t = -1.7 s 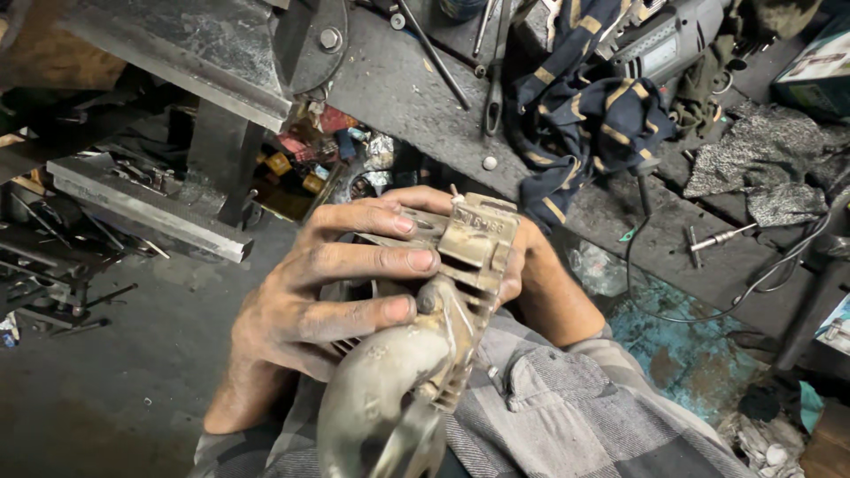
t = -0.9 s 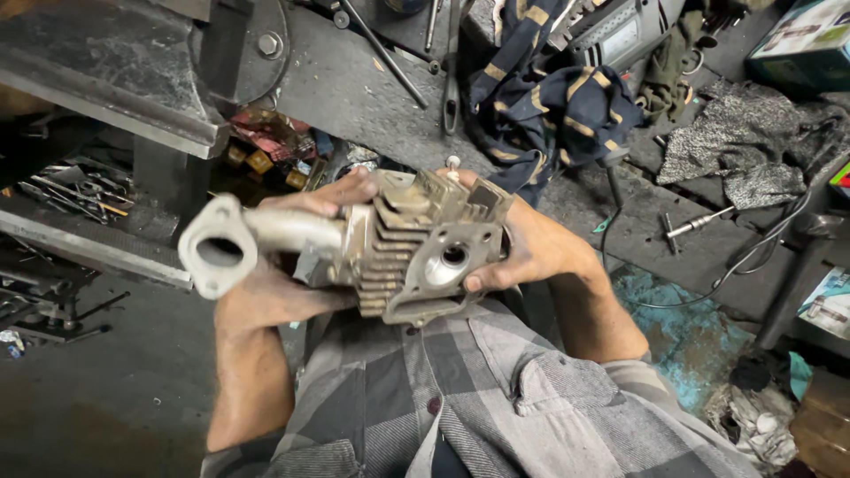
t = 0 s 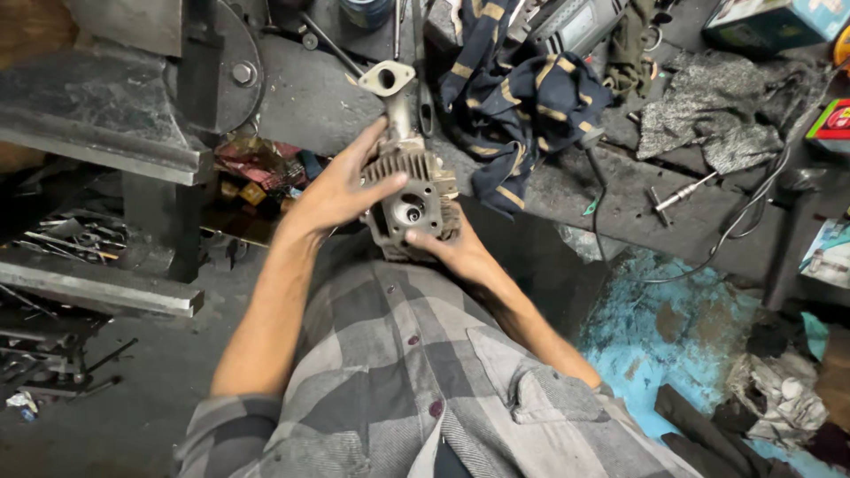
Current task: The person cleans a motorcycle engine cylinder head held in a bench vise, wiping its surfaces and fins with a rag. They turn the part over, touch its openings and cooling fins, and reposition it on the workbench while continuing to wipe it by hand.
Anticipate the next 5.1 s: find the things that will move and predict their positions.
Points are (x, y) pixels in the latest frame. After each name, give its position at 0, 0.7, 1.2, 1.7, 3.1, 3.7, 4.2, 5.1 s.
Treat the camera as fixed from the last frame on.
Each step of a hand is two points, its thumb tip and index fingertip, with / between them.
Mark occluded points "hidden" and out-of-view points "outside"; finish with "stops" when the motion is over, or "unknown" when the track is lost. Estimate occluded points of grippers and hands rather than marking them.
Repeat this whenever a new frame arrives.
finned metal cylinder head with intake pipe: (410, 203) (425, 155) (415, 136) (415, 135) (411, 140) stops
thin steel engine valve: hidden (510, 202) (463, 171) (417, 141) hidden hidden hidden (411, 160)
left hand: (404, 182)/(385, 116) (368, 152)/(358, 129) (399, 179)/(391, 157) (401, 181)/(396, 158) (401, 187)/(392, 156) (397, 190)/(394, 158) (398, 187)/(400, 156) (400, 188)/(389, 158)
right hand: (409, 235)/(421, 195) (508, 197)/(512, 184) (435, 137)/(449, 136) (421, 143)/(430, 141) (417, 184)/(412, 161) (422, 192)/(411, 166) (411, 177)/(411, 165) (422, 171)/(426, 156)

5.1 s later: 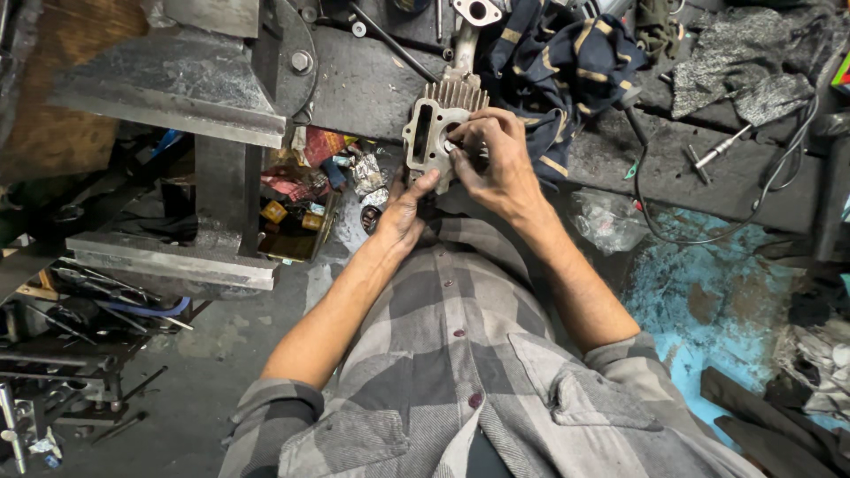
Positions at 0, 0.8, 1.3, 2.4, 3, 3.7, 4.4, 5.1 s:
finned metal cylinder head with intake pipe: (440, 133) (439, 127) (445, 129) (439, 134) (443, 135) (447, 113) (438, 124) (437, 129)
left hand: (434, 178)/(416, 155) (434, 171)/(416, 147) (429, 170)/(413, 149) (431, 181)/(410, 154) (437, 182)/(411, 158) (442, 155)/(420, 133) (431, 168)/(410, 142) (428, 175)/(418, 149)
right hand: (459, 155)/(464, 137) (463, 154)/(468, 141) outside (460, 132)/(473, 123) (474, 156)/(470, 133) (464, 160)/(455, 134) (453, 154)/(453, 135) (453, 155)/(454, 139)

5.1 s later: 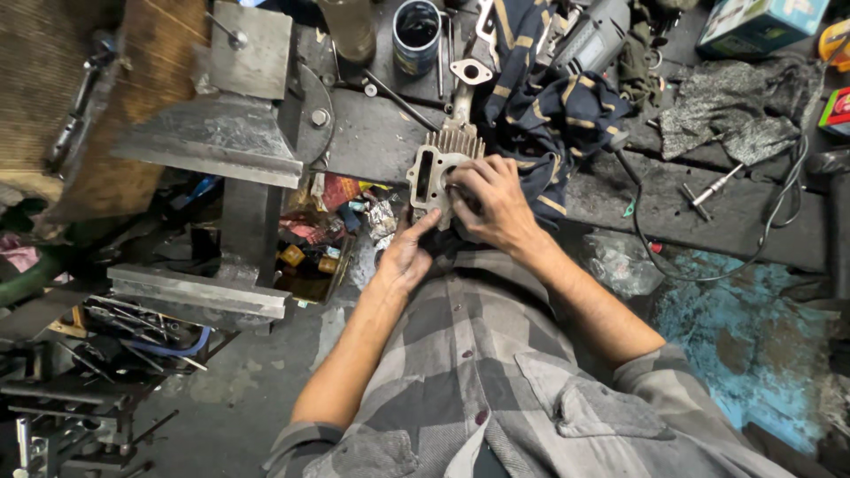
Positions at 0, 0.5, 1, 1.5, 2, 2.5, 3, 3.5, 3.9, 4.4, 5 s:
finned metal cylinder head with intake pipe: (442, 174) (441, 165) (451, 169) (382, 150) (371, 145) stops
navy rag with tan stripes: (547, 116) (547, 116) (547, 116) (547, 116) (547, 116) (550, 120) (554, 135) (548, 149) (564, 118) (590, 89) (570, 110)
thin steel engine valve: hidden hidden hidden hidden hidden (563, 171) (602, 164) (574, 114) (574, 141) (636, 183) hidden
left hand: (435, 217)/(427, 194) (441, 207)/(449, 199) (439, 207)/(437, 190) (377, 196)/(378, 186) (364, 199)/(330, 191) (514, 152)/(508, 133) (546, 134)/(539, 117) (553, 145)/(534, 130) (573, 104)/(534, 99) (594, 61)/(593, 51) (422, 182)/(399, 165)

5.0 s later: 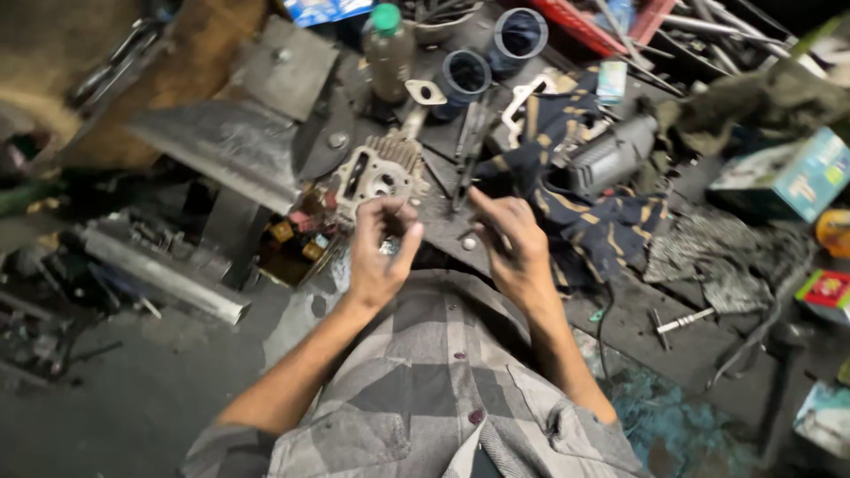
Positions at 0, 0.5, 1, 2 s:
finned metal cylinder head with intake pipe: (381, 179) (390, 185) (395, 185) (399, 178)
left hand: (416, 225)/(400, 202) (368, 230)/(372, 220) (388, 223)/(392, 214) (392, 216)/(403, 210)
right hand: (479, 226)/(482, 192) (405, 183)/(420, 177) (411, 209)/(410, 179) (411, 204)/(407, 186)

